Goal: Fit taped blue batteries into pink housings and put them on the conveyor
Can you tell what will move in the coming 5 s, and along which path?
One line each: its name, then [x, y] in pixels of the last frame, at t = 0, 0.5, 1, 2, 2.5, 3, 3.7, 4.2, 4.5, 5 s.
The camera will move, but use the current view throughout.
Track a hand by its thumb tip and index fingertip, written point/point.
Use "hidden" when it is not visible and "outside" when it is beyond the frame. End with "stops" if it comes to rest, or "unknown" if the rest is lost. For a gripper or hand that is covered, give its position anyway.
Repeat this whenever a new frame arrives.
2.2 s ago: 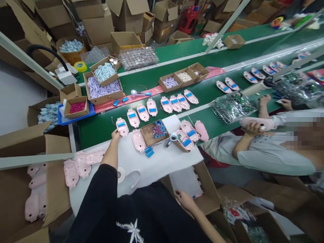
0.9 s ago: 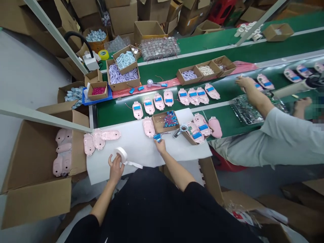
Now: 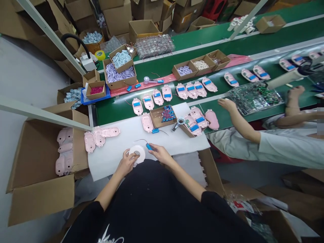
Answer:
white tape roll: [137, 155] [136, 152] [131, 144] [129, 143] [129, 143] [129, 143] [128, 143] [120, 145] [130, 155] [136, 154]
pink housing: [147, 122] [147, 122] [147, 122] [141, 158] [141, 157] [133, 110] [137, 105] stops
blue battery with wire: [149, 146] [147, 146] [173, 148] [141, 151] [139, 149] [133, 106] [136, 103] stops
blue battery with wire: [155, 131] [155, 131] [155, 131] [155, 131] [155, 131] [155, 131] [155, 131] [155, 131] [158, 133] [154, 145]
left hand: [131, 161]/[140, 156] [134, 159]/[140, 153] [134, 143]/[135, 138] [137, 160]/[137, 148] [138, 160]/[140, 148] [132, 114]/[128, 110] [127, 150]/[129, 144] [124, 150]/[124, 145] [132, 161]/[135, 156] [132, 161]/[140, 155]
right hand: [148, 152]/[147, 145] [145, 147]/[146, 141] [173, 150]/[171, 148] [149, 154]/[139, 147] [145, 152]/[138, 145] [175, 164]/[172, 163] [148, 149]/[146, 147] [141, 148]/[143, 149] [153, 135]/[156, 134] [150, 147]/[152, 143]

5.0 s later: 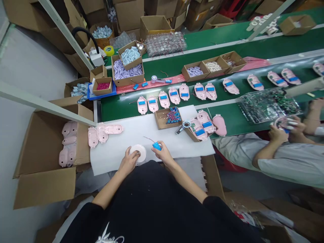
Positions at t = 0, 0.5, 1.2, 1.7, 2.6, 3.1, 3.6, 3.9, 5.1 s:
white tape roll: [138, 153] [137, 153] [131, 142] [131, 142] [131, 142] [131, 142] [131, 142] [133, 141] [110, 160]
pink housing: [114, 129] [114, 129] [114, 129] [117, 138] [139, 151] [153, 128] [142, 103] [144, 106] [144, 106]
blue battery with wire: [157, 146] [146, 151] [162, 146] [154, 144] [137, 144] [153, 122] [142, 100] [144, 104] [144, 104]
left hand: [133, 160]/[141, 155] [132, 159]/[141, 155] [125, 140]/[125, 138] [114, 140]/[115, 140] [135, 151]/[137, 146] [145, 130]/[145, 127] [138, 106]/[136, 105] [138, 133]/[136, 130] [118, 165]/[118, 156]
right hand: [153, 148]/[155, 143] [143, 156]/[142, 151] [160, 147]/[160, 144] [152, 148]/[152, 143] [139, 148]/[136, 142] [156, 122]/[152, 122] [164, 148]/[162, 149] [162, 156]/[160, 157] [169, 123]/[171, 125]

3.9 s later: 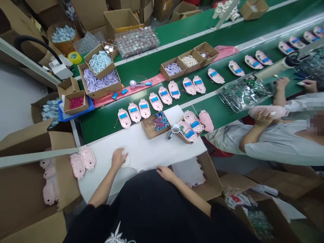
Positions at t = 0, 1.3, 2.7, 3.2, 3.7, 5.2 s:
white tape roll: [125, 161] [99, 201] [127, 183] [129, 180] [98, 162] [98, 162]
pink housing: [88, 157] [88, 157] [88, 157] [88, 157] [89, 159] [102, 184]
blue battery with wire: hidden hidden [130, 182] [144, 151] [159, 179] [121, 186]
left hand: [127, 152]/[124, 149] [108, 209]/[107, 197] [120, 193]/[128, 188] [124, 187]/[129, 182] [95, 169]/[91, 168] [102, 195]/[102, 190]
right hand: [158, 171]/[156, 171] [157, 134]/[160, 135] [131, 183]/[130, 176] [141, 150]/[142, 150] [159, 177]/[160, 172] [121, 186]/[122, 174]

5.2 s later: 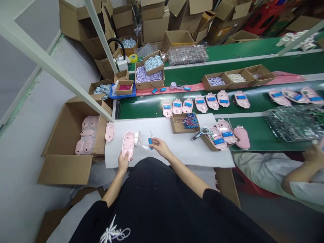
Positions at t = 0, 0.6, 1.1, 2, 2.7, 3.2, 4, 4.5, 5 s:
white tape roll: [138, 139] [146, 139] [153, 138] [155, 151] [159, 159] [160, 159] [146, 142] [132, 160] [112, 186]
pink housing: [128, 145] [140, 147] [141, 142] [145, 142] [154, 109] [161, 105] stops
blue battery with wire: [151, 142] [143, 139] [144, 135] [148, 136] [155, 107] [161, 103] stops
left hand: [128, 151]/[127, 149] [141, 152]/[139, 149] [140, 148]/[138, 146] [140, 150]/[141, 148] [154, 114]/[152, 114] [163, 151]/[164, 148] [142, 140]/[146, 139] unknown
right hand: [149, 146]/[150, 140] [141, 144]/[140, 138] [151, 143]/[158, 128] [165, 131]/[158, 142] [181, 169]/[180, 174] [172, 154]/[170, 155] [162, 148]/[161, 152] [183, 127]/[184, 129] [188, 127]/[190, 127]

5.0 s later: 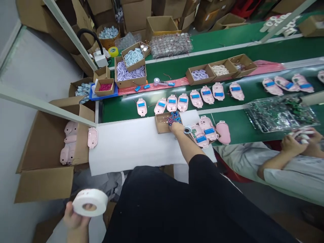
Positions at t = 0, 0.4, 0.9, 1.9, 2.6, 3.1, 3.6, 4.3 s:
white tape roll: [90, 202] [104, 177] [108, 174] [120, 172] [118, 160] [114, 147] stops
pink housing: [93, 138] [93, 138] [93, 138] [93, 138] [93, 138] [93, 138] [100, 139] [119, 151]
blue battery with wire: hidden hidden [171, 124] [135, 168] [134, 150] [157, 161] [142, 156] [126, 144]
left hand: [66, 203]/[81, 191] [90, 172]/[100, 171] [95, 169]/[103, 169] [113, 163]/[117, 172] [107, 154]/[115, 156] [103, 140]/[100, 138] [98, 141]/[95, 138] [117, 152]/[119, 150]
right hand: [171, 127]/[174, 127] [173, 126]/[174, 125] [171, 127]/[174, 124] [127, 183]/[122, 159] [129, 152]/[129, 147] [147, 160]/[151, 158] [130, 159]/[136, 153] [122, 148]/[119, 143]

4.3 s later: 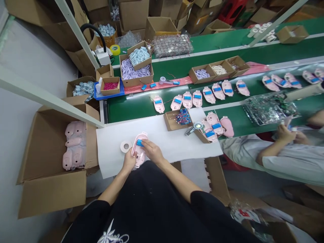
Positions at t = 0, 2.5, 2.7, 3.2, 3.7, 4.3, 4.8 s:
white tape roll: [126, 146] [126, 146] [126, 146] [126, 146] [126, 146] [126, 144] [155, 150]
pink housing: [139, 150] [152, 105] stops
blue battery with wire: [141, 143] [151, 103] stops

